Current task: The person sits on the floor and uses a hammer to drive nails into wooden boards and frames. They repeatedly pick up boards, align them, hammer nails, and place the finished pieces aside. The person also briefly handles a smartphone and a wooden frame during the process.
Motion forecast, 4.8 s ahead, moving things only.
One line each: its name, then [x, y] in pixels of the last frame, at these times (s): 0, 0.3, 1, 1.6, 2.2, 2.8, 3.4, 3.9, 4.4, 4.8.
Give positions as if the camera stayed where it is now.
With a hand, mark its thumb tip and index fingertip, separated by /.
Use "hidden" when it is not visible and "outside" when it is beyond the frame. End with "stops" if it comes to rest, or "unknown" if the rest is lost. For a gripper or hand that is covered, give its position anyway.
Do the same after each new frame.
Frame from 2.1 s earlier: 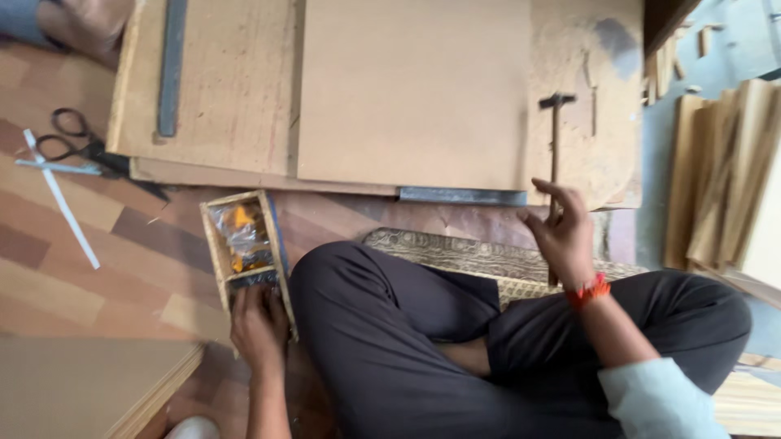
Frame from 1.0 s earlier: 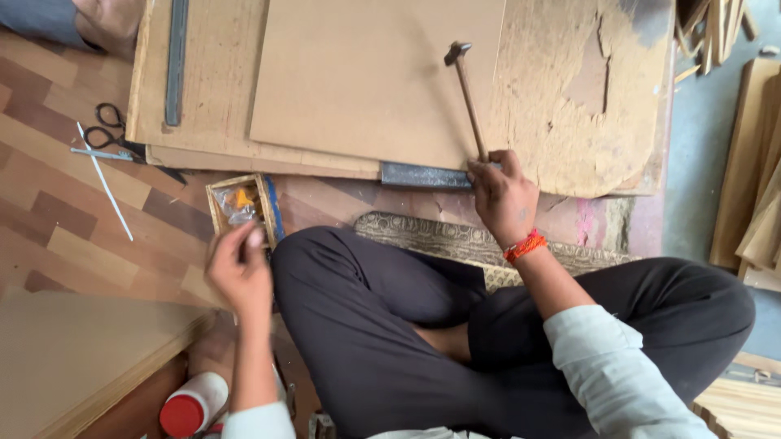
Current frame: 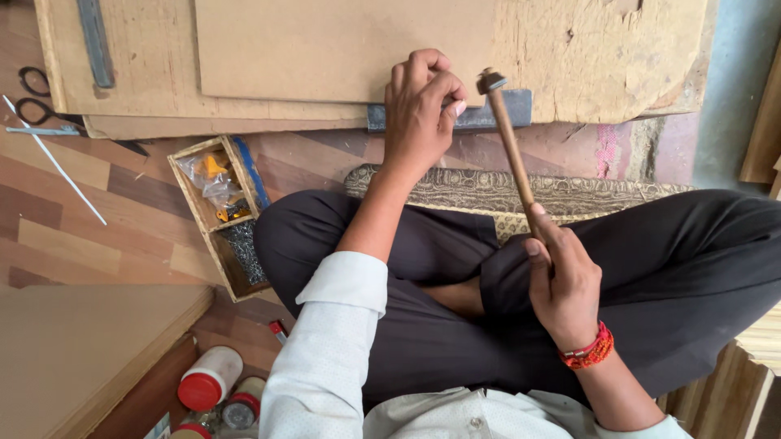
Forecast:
small hammer with wooden handle: [514, 159] [519, 149] [507, 155] [567, 134] [632, 101] stops
square brown fibreboard panel: [344, 24] [355, 16] [351, 18] [349, 12] outside outside stops
left hand: [459, 104]/[453, 99] [468, 101]/[459, 97] [448, 104]/[460, 78] [322, 70]/[315, 37] [325, 121]/[316, 76] [299, 141]/[291, 105] [269, 232]/[268, 223] [264, 224]/[261, 206] [279, 237]/[276, 221] [267, 241]/[267, 227]
right hand: [528, 236]/[533, 202] [537, 232]/[539, 198] [540, 233]/[540, 205] [567, 211]/[577, 173] [627, 362]/[627, 360] [579, 361]/[578, 362] [626, 360]/[620, 363] [440, 302]/[441, 306] outside outside

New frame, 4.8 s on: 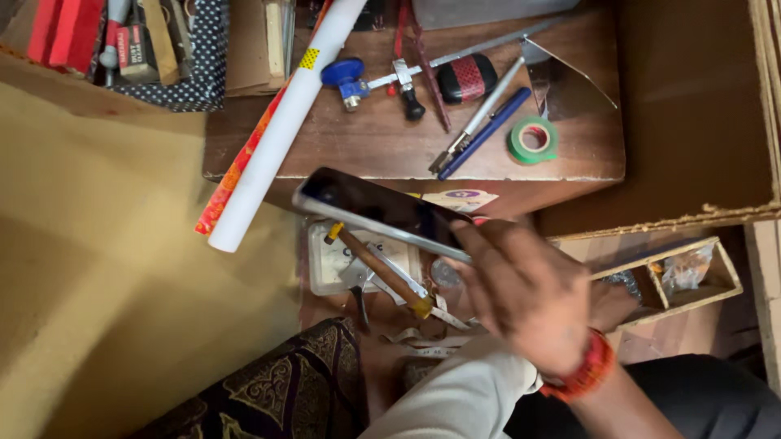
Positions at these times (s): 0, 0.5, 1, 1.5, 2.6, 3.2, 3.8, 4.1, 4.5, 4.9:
silver smartphone: [390, 217] [379, 149] [417, 156] hidden hidden hidden hidden hidden hidden hidden
left hand: [610, 306]/[617, 301] [607, 292]/[609, 290] [614, 304]/[611, 305] [599, 300]/[601, 301] outside outside outside outside outside outside
right hand: [472, 262]/[465, 222] [459, 183]/[442, 147] [597, 368]/[624, 358] outside outside outside outside outside outside outside

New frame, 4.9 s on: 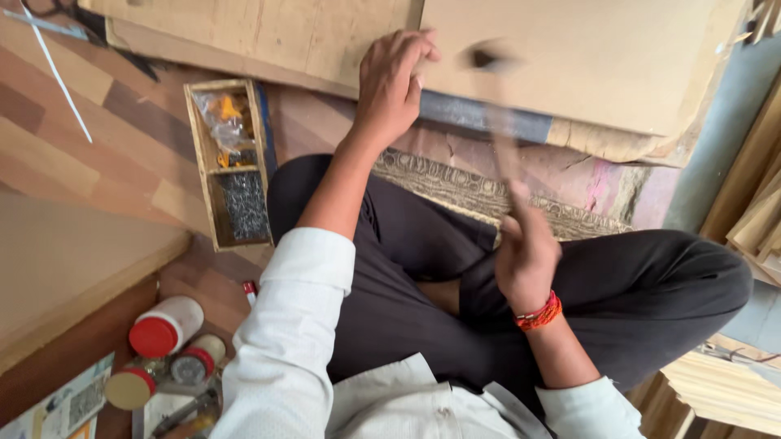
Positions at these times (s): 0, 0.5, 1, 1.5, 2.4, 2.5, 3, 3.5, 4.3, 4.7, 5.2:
small hammer with wooden handle: [504, 140] [709, 34] [654, 43] [645, 63] [481, 181] [482, 179] [503, 161] [483, 147] [519, 135] [474, 149] [515, 161]
square brown fibreboard panel: [561, 39] [566, 13] [483, 32] [481, 35] [481, 35] [481, 35] [481, 35] [479, 42] [478, 45] [478, 27] [470, 37]
left hand: [413, 78]/[430, 49] [431, 81]/[420, 44] [353, 85]/[343, 52] [233, 177]/[225, 164] [248, 200]/[245, 197] [244, 197]/[244, 193] [390, 96]/[395, 89] [431, 94]/[426, 90] [423, 82]/[424, 76] [413, 86]/[428, 63] [415, 85]/[430, 63]
right hand: [510, 215]/[522, 181] [672, 94]/[679, 96] [623, 98]/[630, 89] [605, 106]/[612, 96] [486, 251]/[496, 211] [485, 247]/[496, 207] [500, 237]/[514, 200] [493, 218]/[500, 185] [511, 214]/[518, 184] [505, 213]/[508, 178] [503, 219]/[505, 184]

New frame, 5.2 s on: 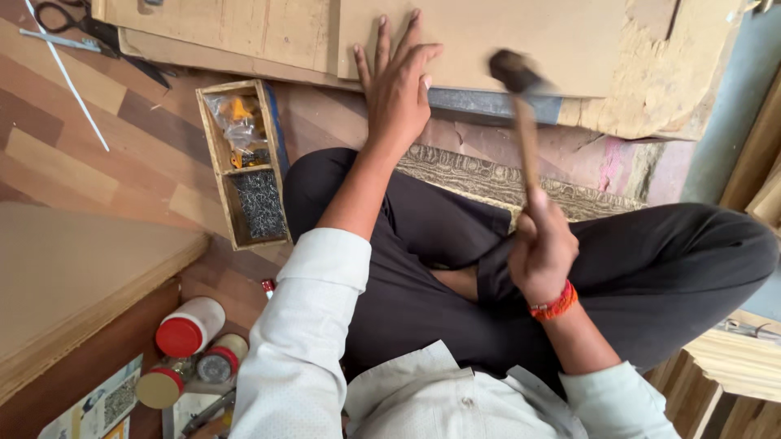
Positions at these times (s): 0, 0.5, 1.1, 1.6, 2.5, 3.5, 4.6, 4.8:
small hammer with wooden handle: [527, 146] [583, 127] [594, 151] [570, 139] [574, 134] [512, 239] [557, 311] [557, 311]
square brown fibreboard panel: [478, 24] [476, 24] [476, 24] [476, 24] [465, 13] [457, 21] outside outside
left hand: [422, 76]/[436, 53] [291, 121]/[282, 112] [261, 204]/[257, 200] [450, 94]/[452, 87] [483, 98]/[480, 88] [468, 92]/[486, 93] [301, 41]/[280, 21] [250, 113]/[246, 102]
right hand: [517, 205]/[519, 170] [554, 206]/[580, 167] [565, 215]/[589, 175] [542, 218]/[574, 180] [539, 223]/[556, 191] [501, 274]/[505, 232] [437, 177]/[483, 111] [460, 144]/[473, 87]

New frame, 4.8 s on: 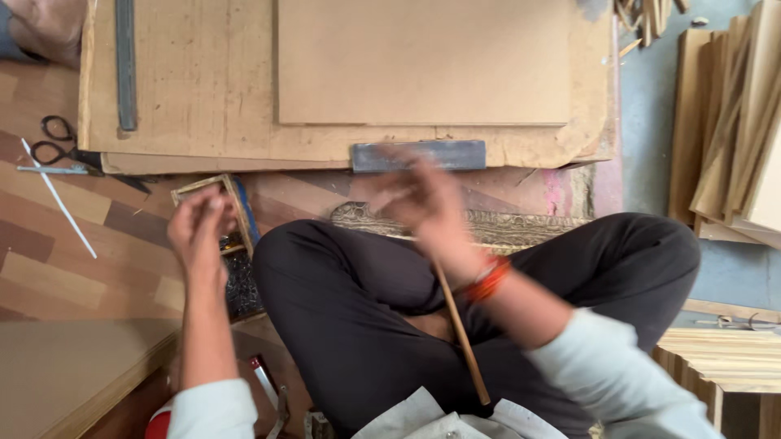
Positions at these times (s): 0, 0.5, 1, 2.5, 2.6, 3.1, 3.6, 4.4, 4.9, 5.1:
small hammer with wooden handle: [454, 315] [454, 315] [454, 315] [499, 121] [489, 136] [484, 135] [500, 126] [526, 79] [495, 110] [455, 157]
square brown fibreboard panel: [423, 37] [401, 66] [343, 63] [334, 74] [331, 69] [330, 74] [329, 70] [384, 96] [424, 100] [424, 100]
left hand: [220, 203]/[216, 194] [247, 290]/[245, 274] [220, 240]/[212, 236] [439, 118]/[446, 108] [431, 115]/[442, 112] [438, 119]/[440, 115] [412, 113]/[412, 106] [258, 143]/[251, 129] [239, 250]/[233, 248] [253, 285]/[249, 279]
right hand: [401, 199]/[400, 151] [529, 133]/[532, 116] [467, 138]/[469, 122] [506, 223]/[518, 192] [501, 230]/[509, 195] [500, 229]/[506, 194] [494, 202]/[505, 181] [545, 150]/[564, 135] [525, 178]/[541, 162] [494, 228]/[504, 203]

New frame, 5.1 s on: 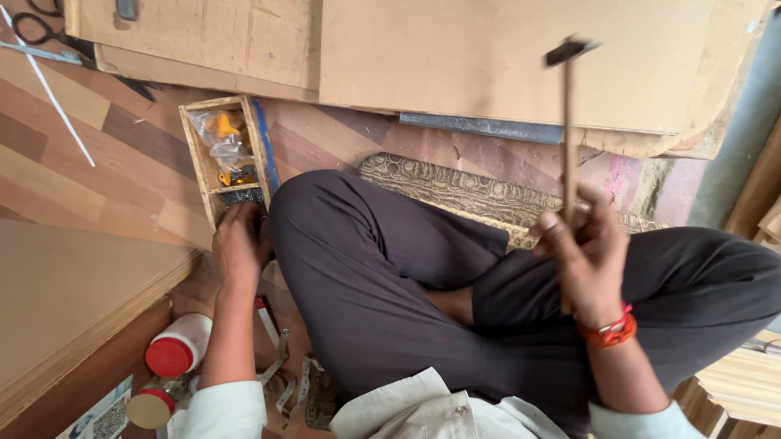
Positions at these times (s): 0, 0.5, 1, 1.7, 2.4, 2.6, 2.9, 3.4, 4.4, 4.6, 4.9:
small hammer with wooden handle: [569, 146] [507, 199] [522, 186] [508, 176] [486, 168] [491, 171] [556, 42] [543, 81] [519, 153] [516, 164] [544, 164]
square brown fibreboard panel: [506, 39] [506, 39] [506, 39] [508, 48] [509, 51] [508, 43] [506, 25] [504, 12] [505, 43] [504, 56] [500, 62]
left hand: [264, 223]/[261, 215] [248, 219]/[241, 216] [465, 106]/[467, 103] [464, 108]/[461, 107] [445, 108]/[440, 106] [445, 107]/[441, 105] [441, 117]/[443, 91] [438, 114]/[447, 85] [436, 115]/[440, 113] [434, 113]/[437, 115] [436, 114]/[435, 120]
right hand: [549, 216]/[567, 188] [505, 267]/[516, 234] [525, 261]/[549, 221] [520, 249]/[530, 215] [503, 244]/[509, 205] [506, 244]/[513, 204] [542, 113]/[574, 51] outside [530, 240]/[553, 199] [529, 263]/[537, 227] [534, 262]/[543, 230]

